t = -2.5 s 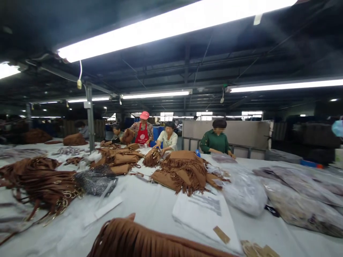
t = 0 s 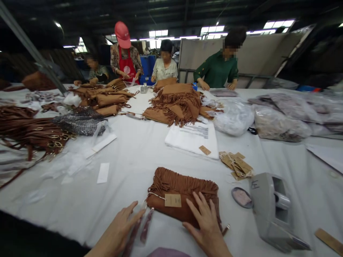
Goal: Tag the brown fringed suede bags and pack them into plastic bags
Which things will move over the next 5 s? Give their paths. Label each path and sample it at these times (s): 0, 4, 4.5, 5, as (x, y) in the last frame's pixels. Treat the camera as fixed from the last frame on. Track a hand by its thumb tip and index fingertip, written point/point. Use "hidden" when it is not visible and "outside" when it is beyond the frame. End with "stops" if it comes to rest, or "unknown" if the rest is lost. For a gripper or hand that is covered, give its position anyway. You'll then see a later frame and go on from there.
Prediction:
small translucent tissue sheet: hidden hidden (235, 119) (202, 181)
right hand: (188, 217)/(188, 198) (243, 113)/(243, 119) (233, 120)/(233, 124) (209, 187)/(207, 182)

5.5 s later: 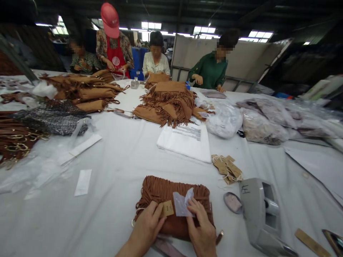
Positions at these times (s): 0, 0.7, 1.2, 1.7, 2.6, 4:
small translucent tissue sheet: (183, 203) (157, 204) (160, 211) (156, 216) (165, 203) hidden
brown cardboard hang tag: (167, 208) (155, 202) (161, 209) (158, 210) hidden hidden
left hand: (162, 215)/(164, 204) (146, 209)/(151, 202) (154, 217)/(162, 213) (145, 199)/(135, 184) (161, 196)/(167, 182) (181, 141)/(179, 142)
right hand: (191, 212)/(187, 207) (162, 220)/(153, 209) (192, 240)/(182, 239) (211, 224)/(214, 212) (226, 189)/(221, 189) (190, 144)/(188, 146)

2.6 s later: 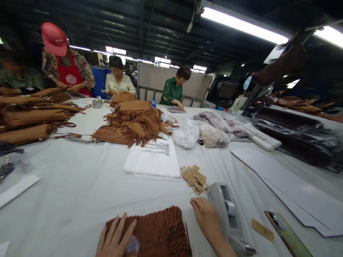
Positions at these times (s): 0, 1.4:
left hand: (127, 238)/(133, 216) (149, 159)/(147, 160)
right hand: (192, 201)/(189, 202) (157, 161)/(157, 163)

